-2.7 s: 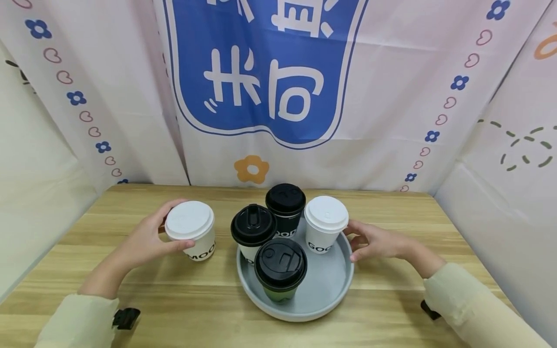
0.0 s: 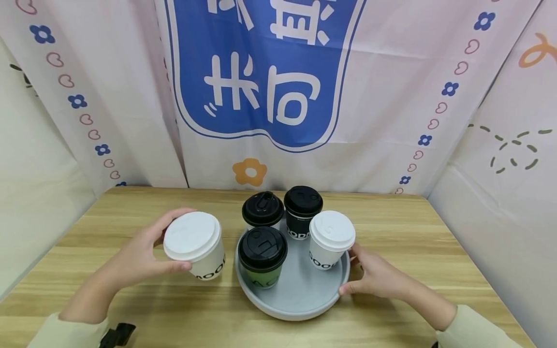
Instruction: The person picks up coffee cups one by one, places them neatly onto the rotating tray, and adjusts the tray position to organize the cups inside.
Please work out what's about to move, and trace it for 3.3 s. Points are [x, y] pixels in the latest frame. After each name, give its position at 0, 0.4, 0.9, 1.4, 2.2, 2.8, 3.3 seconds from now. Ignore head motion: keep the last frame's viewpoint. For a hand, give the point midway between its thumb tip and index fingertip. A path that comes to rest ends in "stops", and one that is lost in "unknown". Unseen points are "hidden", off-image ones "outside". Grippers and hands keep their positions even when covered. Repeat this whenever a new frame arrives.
white paper coffee cup with white lid: [197, 245] [207, 261] [226, 279] [258, 287] [312, 270] [312, 268] [311, 274]
left hand: [188, 237] [198, 254] [218, 272] [251, 284] [305, 265] stops

